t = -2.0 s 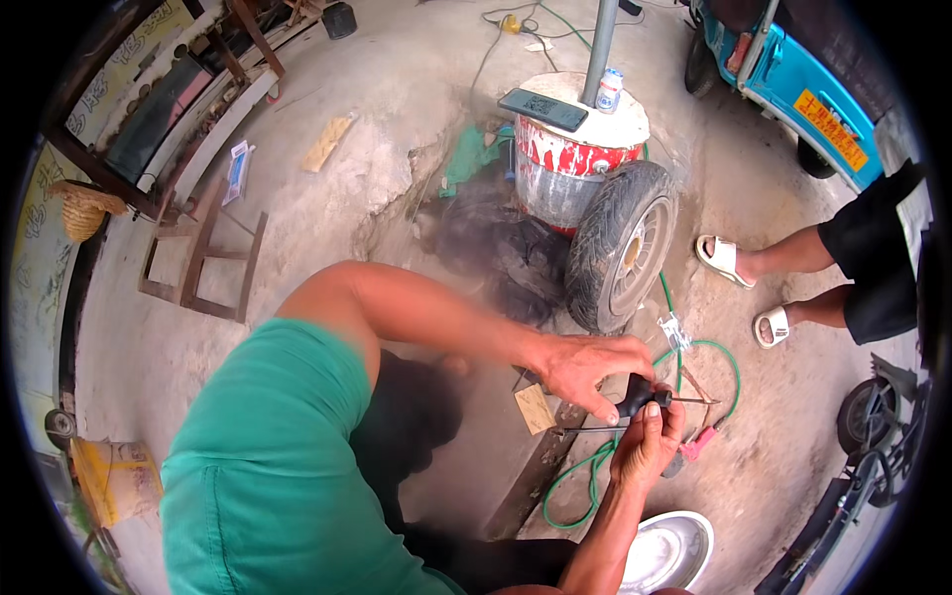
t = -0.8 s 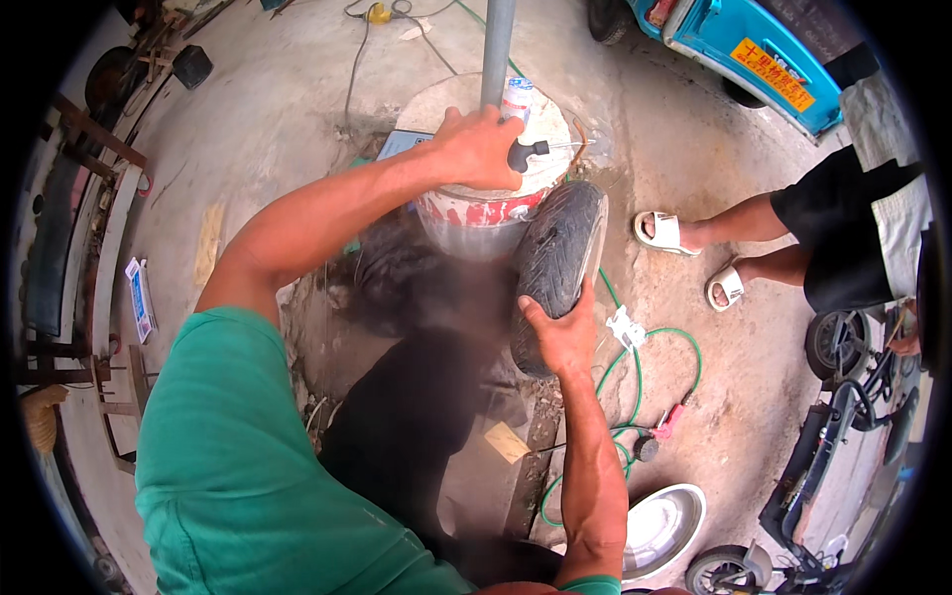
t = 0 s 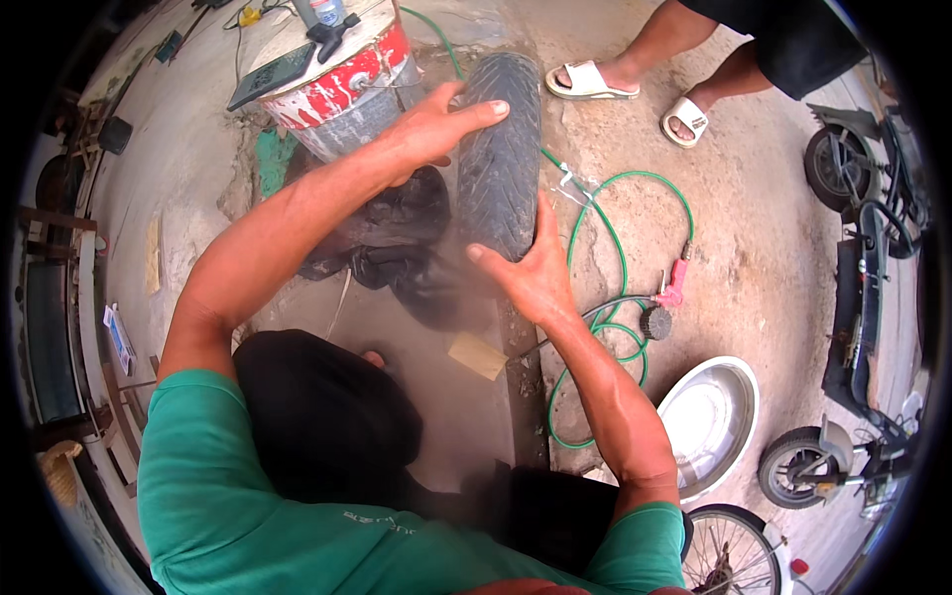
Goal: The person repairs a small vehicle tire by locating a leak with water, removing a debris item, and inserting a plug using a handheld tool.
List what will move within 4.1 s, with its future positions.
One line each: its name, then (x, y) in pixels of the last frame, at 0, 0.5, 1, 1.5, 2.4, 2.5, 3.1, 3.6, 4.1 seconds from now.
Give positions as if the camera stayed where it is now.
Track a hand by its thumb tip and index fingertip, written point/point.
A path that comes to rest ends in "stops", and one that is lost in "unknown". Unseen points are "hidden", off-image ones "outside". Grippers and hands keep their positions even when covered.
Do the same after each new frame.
small wheel with black tire and silver rim: (498, 161) (494, 176) (507, 166) (548, 167) (520, 194) (522, 196) (539, 197) (529, 191) (527, 186)
left hand: (502, 113)/(455, 92) (500, 95)/(493, 96) (540, 68)/(528, 83) (576, 85)/(520, 91) (565, 142)/(570, 78) (572, 140)/(575, 84) (604, 141)/(596, 97) (595, 127)/(583, 98) (585, 114)/(560, 80)
right hand: (473, 251)/(539, 191) (656, 352)/(667, 342) (597, 322)/(603, 296) (572, 193)/(627, 113) (576, 322)/(578, 291) (557, 342)/(559, 315) (542, 399)/(552, 382) (544, 372)/(561, 363) (563, 248)/(550, 271)

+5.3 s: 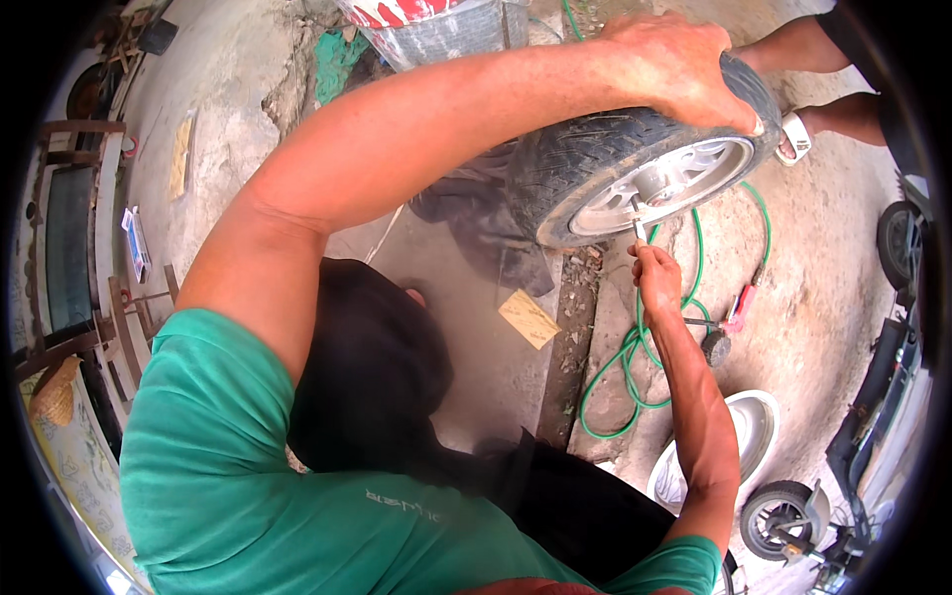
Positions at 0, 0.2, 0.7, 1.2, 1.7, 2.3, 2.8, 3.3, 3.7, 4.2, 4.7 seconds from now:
small wheel with black tire and silver rim: (643, 161) (640, 162) (646, 176) (662, 189) (626, 164) (621, 155) (628, 165) (634, 167) (673, 173) stops
pink tire inflator with gauge and hose: (732, 324) (731, 325) (731, 330) (743, 337) (753, 353) (753, 341) (748, 350) (749, 348) (750, 353) (815, 428) (815, 428)
left hand: (745, 126)/(705, 56) (746, 140)/(705, 58) (755, 172)/(718, 73) (769, 162)/(733, 99) (576, 167)/(570, 177) (575, 171)/(571, 180) (576, 172)/(573, 181) (615, 115)/(617, 125) (726, 145)/(754, 80) (725, 137)/(755, 80) (726, 142)/(755, 89)
right hand: (638, 241)/(627, 252) (639, 239)/(628, 248) (647, 233)/(632, 247) (648, 238)/(630, 252) (644, 232)/(624, 247) (636, 228)/(617, 237) (631, 228)/(614, 238) (634, 230)/(613, 237) (639, 228)/(637, 226) (704, 204)/(741, 157) (726, 203)/(735, 182)

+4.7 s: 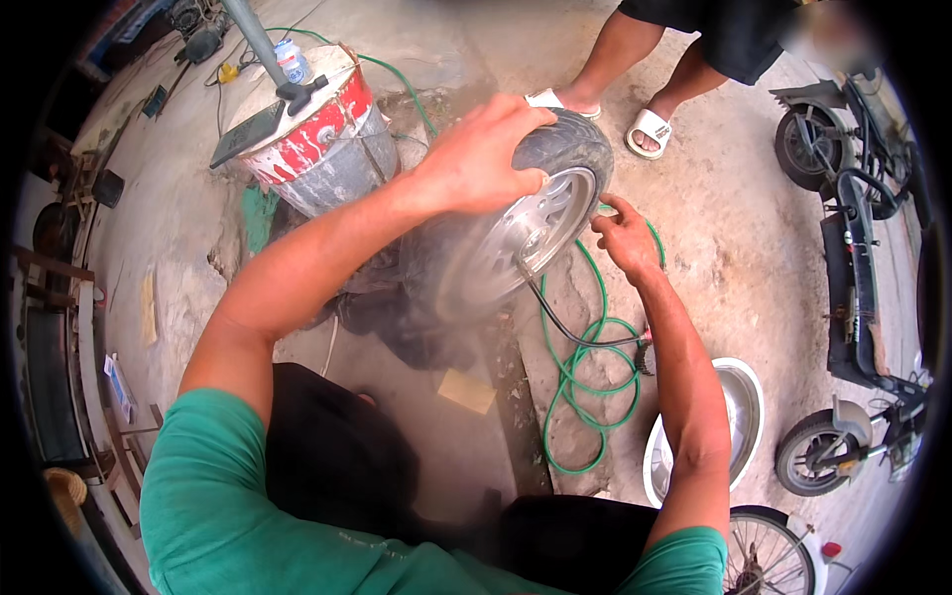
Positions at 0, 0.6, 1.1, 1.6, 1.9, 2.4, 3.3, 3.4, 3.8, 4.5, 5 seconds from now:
small wheel with black tire and silver rim: (509, 220) (520, 224) (522, 212) (520, 222) (518, 218) (516, 231) (493, 260) (491, 261) (483, 262) stops
pink tire inflator with gauge and hose: (646, 345) (658, 330) (669, 329) (669, 341) (668, 340) (667, 340) (665, 344) stops
left hand: (533, 175)/(544, 118) (541, 183)/(554, 124) (543, 191)/(556, 129) (545, 193)/(560, 133) (544, 197)/(560, 134) (533, 236)/(533, 179) (513, 266)/(520, 206) (513, 268)/(526, 203) (512, 273)/(524, 196) (511, 269)/(542, 186) (504, 260)/(534, 173)
right hand: (591, 222)/(598, 200) (645, 317)/(674, 311) (656, 313)/(681, 311) (658, 317)/(681, 316) stops

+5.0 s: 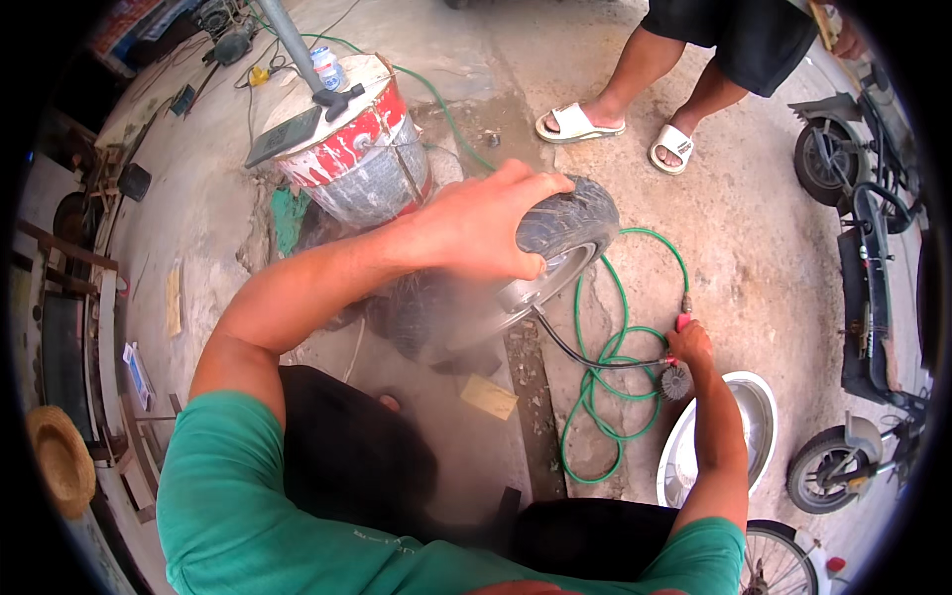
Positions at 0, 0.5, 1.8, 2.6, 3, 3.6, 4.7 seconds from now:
small wheel with black tire and silver rim: (506, 268) (561, 232) (555, 245) (552, 241) (553, 235) (557, 245) hidden
left hand: (529, 266)/(558, 184) (540, 252)/(597, 162) (503, 274)/(568, 209) (505, 273)/(571, 231) (501, 269)/(563, 232) (494, 274)/(559, 249) unknown
right hand: (668, 330)/(690, 328) (686, 323)/(704, 328) (681, 333)/(698, 339) stops

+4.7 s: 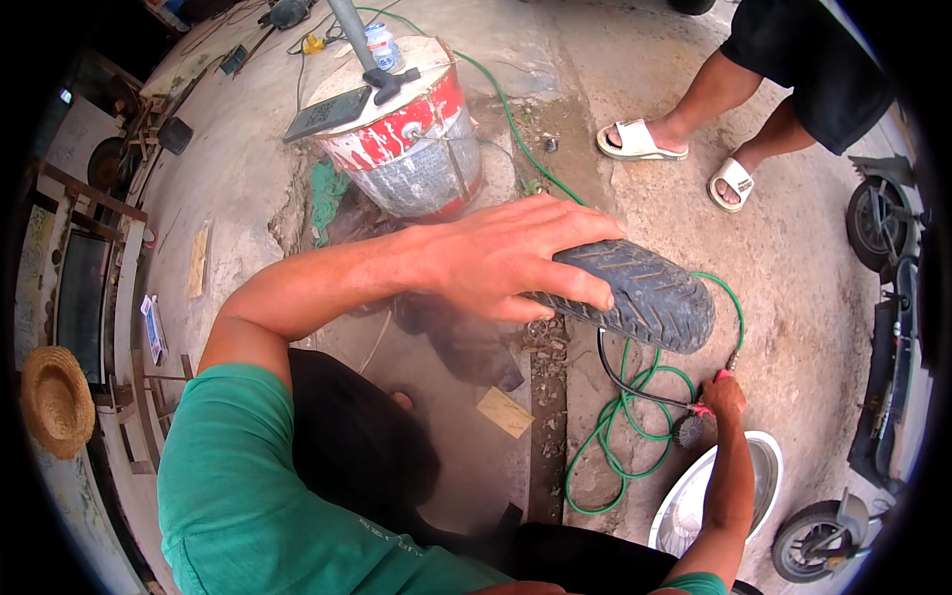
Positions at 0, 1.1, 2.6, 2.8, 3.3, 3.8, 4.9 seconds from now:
small wheel with black tire and silver rim: hidden (600, 273) (598, 293) (601, 295) (587, 297) (596, 309) (598, 293)
right hand: (709, 383)/(720, 388) (707, 382)/(718, 390) (705, 384)/(718, 388) (703, 384)/(722, 391) (729, 411)/(742, 412) (706, 507)/(705, 509) (666, 332)/(635, 296)

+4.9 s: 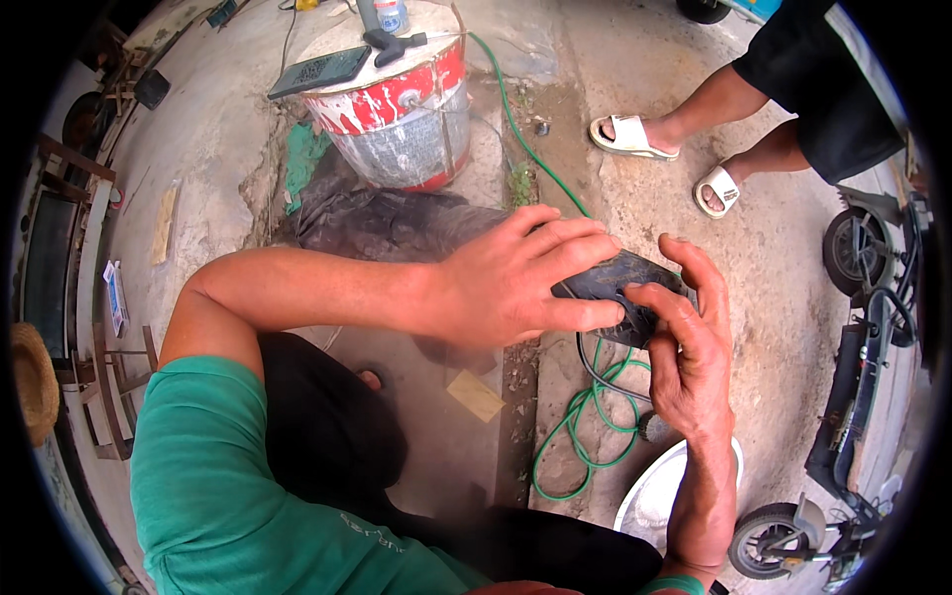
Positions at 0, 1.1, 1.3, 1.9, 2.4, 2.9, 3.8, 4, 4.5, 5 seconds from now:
small wheel with black tire and silver rim: (598, 292) (605, 294) (599, 280) (611, 277) (605, 267) (600, 267) (591, 270) (588, 271) (573, 259) (564, 244)
pink tire inflator with gauge and hose: (654, 425) (654, 425) (654, 425) (677, 409) (669, 409) (667, 409) stops
left hand: (565, 314)/(612, 314) (566, 311)/(626, 312) (548, 298)/(615, 297) (548, 294)/(625, 288) (542, 291)/(628, 254) (537, 288)/(614, 239) (532, 290)/(589, 237) (528, 286)/(578, 256) (499, 269)/(538, 239) (487, 256)/(518, 220)
right hand: (659, 336)/(636, 298) (730, 313)/(729, 287) (730, 328)/(727, 319) (668, 383)/(691, 394) (669, 387)/(685, 395) stops

